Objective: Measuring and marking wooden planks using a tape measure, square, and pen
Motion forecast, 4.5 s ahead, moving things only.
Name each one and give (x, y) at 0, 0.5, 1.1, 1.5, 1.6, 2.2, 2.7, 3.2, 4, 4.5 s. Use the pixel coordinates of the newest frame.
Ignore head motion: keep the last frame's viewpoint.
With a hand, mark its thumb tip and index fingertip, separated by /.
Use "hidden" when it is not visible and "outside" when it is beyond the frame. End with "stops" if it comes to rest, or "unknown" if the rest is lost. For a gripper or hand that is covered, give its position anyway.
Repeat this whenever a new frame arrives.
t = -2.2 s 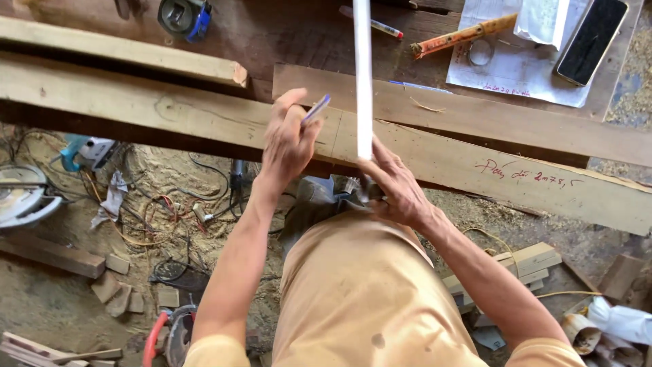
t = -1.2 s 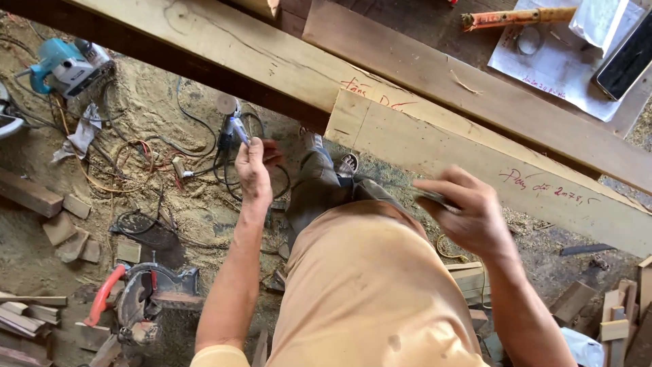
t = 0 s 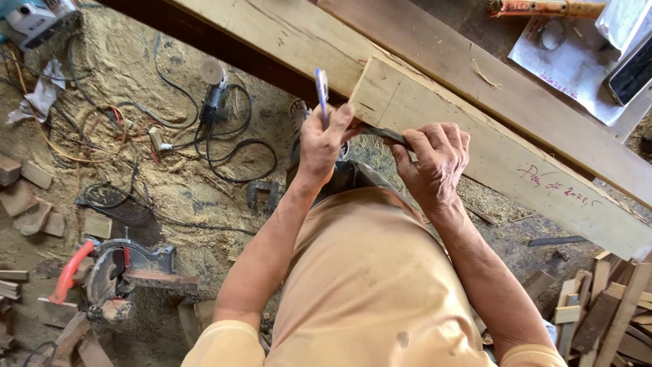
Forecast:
blue and white ballpoint pen: (323, 97) (330, 98) (332, 96) (333, 95) (333, 95) (303, 119) (341, 182) (343, 181) (345, 181) (351, 184)
left hand: (350, 105)/(346, 121) (359, 109)/(346, 132) (356, 110)/(343, 132) (356, 109)/(343, 130) (356, 109)/(344, 130) (318, 120)/(335, 131) (357, 161)/(364, 144) (360, 164)/(367, 152) (360, 164)/(370, 153) (372, 175)/(378, 164)
right hand: (393, 139)/(405, 138) (386, 145)/(400, 149) (386, 146)/(400, 149) (386, 145)/(401, 148) (387, 145)/(400, 148) (386, 145)/(402, 151) (382, 143)/(401, 150) (380, 142)/(401, 150) (382, 142)/(401, 149) (386, 141)/(401, 148)

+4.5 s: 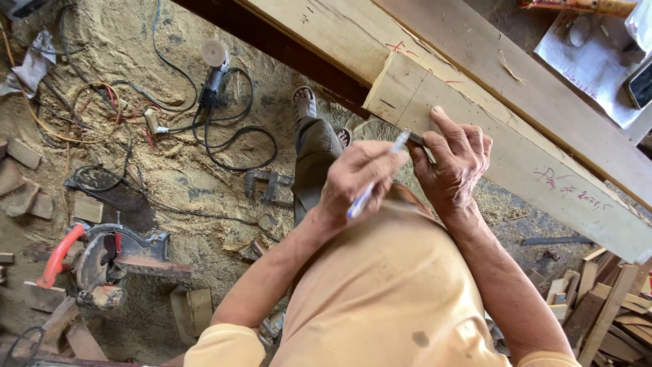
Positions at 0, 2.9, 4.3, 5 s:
metal try square: (416, 140) outside outside outside
blue and white ballpoint pen: (375, 178) hidden (587, 169) (554, 155)
pale plank with long red inscription: (509, 157) (609, 159) (600, 177) (612, 183)
pale plank with small red mark: hidden (567, 126) (589, 155) (611, 165)
left hand: (398, 170)/(406, 159) outside (560, 210)/(605, 145) (539, 171)/(578, 136)
right hand: (410, 135)/(426, 143) outside (639, 234)/(618, 248) (651, 236)/(630, 253)

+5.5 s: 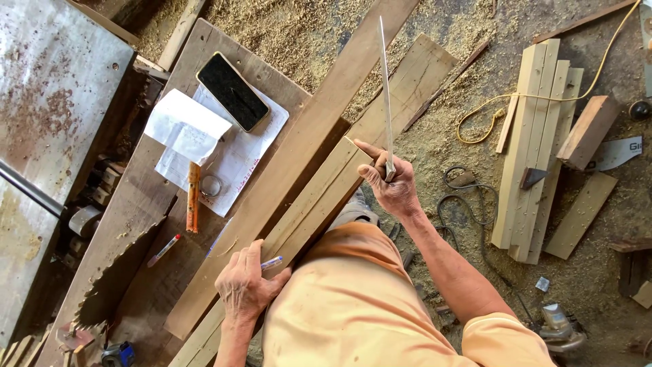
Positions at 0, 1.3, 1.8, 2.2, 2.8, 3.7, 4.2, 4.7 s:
metal try square: (387, 107) (377, 119) (366, 119) (418, 184) outside outside outside outside
blue and white ballpoint pen: (270, 263) (259, 309) (236, 335) (239, 326) outside outside outside outside
pale plank with long red inscription: (280, 255) (277, 275) (268, 276) (284, 270) outside stops
pale plank with small red mark: (271, 241) (264, 265) (257, 264) (271, 260) (192, 359) stops
left hand: (289, 264)/(261, 241) (267, 313)/(242, 285) (242, 333)/(216, 315) (262, 330)/(214, 315) outside outside outside outside
right hand: (361, 168)/(382, 179) (369, 176)/(385, 184) (374, 167)/(388, 175) (409, 157)/(426, 182) outside outside stops

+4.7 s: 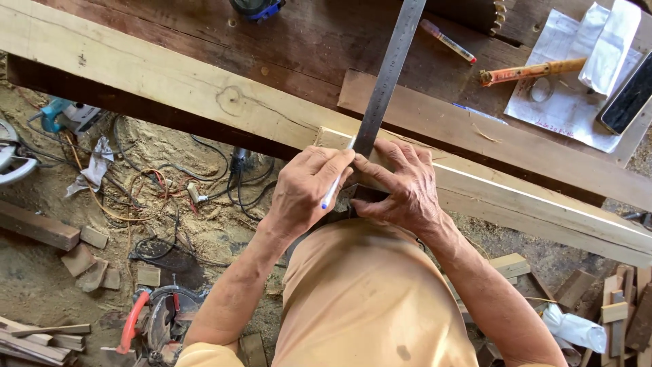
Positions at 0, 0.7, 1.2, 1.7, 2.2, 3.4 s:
metal try square: (384, 92) (383, 96) (383, 94) (381, 94) (334, 93) (152, 1)
blue and white ballpoint pen: (337, 175) (329, 188) (341, 185) (338, 170) (292, 179) (317, 126)
left hand: (349, 166)/(356, 152) (344, 176)/(345, 174) (359, 165)/(356, 164) (351, 158)/(356, 149) (315, 192)/(319, 192) (334, 139)/(308, 148)
right hand: (354, 199)/(352, 157) (355, 199)/(354, 159) (352, 199)/(354, 164) (354, 201)/(350, 159) (327, 219)/(319, 200) (630, 224)/(620, 229)

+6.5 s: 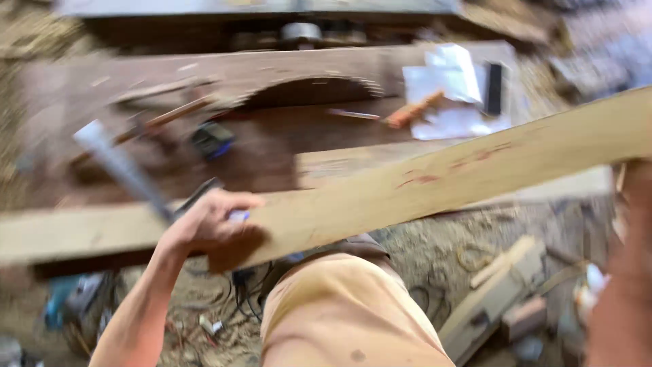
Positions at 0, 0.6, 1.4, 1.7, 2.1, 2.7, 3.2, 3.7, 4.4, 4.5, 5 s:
metal try square: (132, 178) (132, 178) (132, 178) (132, 178) (132, 178) (132, 178) (132, 178) (132, 178) (129, 158) (122, 159) (272, 192)
blue and white ballpoint pen: (237, 215) (361, 203) (316, 169) (296, 159) (395, 135) hidden hidden hidden (194, 176) (188, 172) (317, 268)
pale plank with long red inscription: (438, 181) (440, 219) (465, 207) stops
pale plank with small red mark: (377, 161) (377, 161) (417, 178) (416, 177) (410, 177) (179, 154) (181, 288) (180, 242) (185, 236) stops
left hand: (260, 226)/(262, 219) (378, 216)/(374, 214) (334, 183)/(312, 157) (317, 156)/(294, 169) (417, 162)/(382, 123) (239, 163)/(211, 157) (176, 283)/(171, 276) (165, 240)/(181, 254) (202, 194)/(181, 188) (191, 187)/(172, 192) (306, 272)/(309, 254)
right hand: (648, 137)/outside (605, 190)/(612, 176) (544, 161)/(554, 136) (497, 180)/(486, 135) (518, 154)/(507, 130) (539, 89)/(534, 81) (354, 259)/(323, 217) (333, 249)/(314, 203) (364, 244)/(375, 211) (374, 242)/(382, 221) (297, 274)/(315, 244)

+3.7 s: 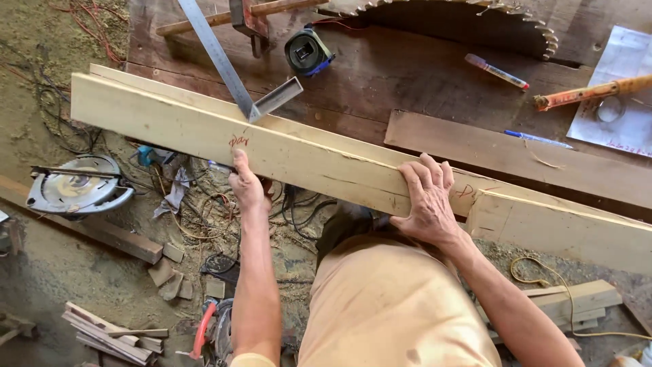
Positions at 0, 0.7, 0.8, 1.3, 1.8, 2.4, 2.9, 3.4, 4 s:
metal try square: (224, 66) (224, 41) (217, 39) (359, 140) (383, 150) (347, 109) (388, 137) (419, 150) (419, 151)
blue and white ballpoint pen: hidden (282, 83) (278, 77) (374, 243) (459, 284) (340, 197) (417, 243) (443, 274) (421, 249)
left hand: (237, 146)/(248, 161) (285, 106)/(266, 91) (277, 95)/(256, 94) (358, 233)/(369, 218) (357, 233)/(373, 220) (292, 207)/(302, 204) (327, 206)/(342, 212) (352, 214)/(371, 219) (351, 216)/(371, 219)
right hand: (395, 222)/(399, 167) (435, 238)/(469, 211) (448, 243)/(471, 227) (351, 239)/(383, 218) (472, 294)/(456, 271) (334, 215)/(327, 211) (393, 253)/(406, 241) (442, 268)/(446, 248) (413, 237)/(426, 225)

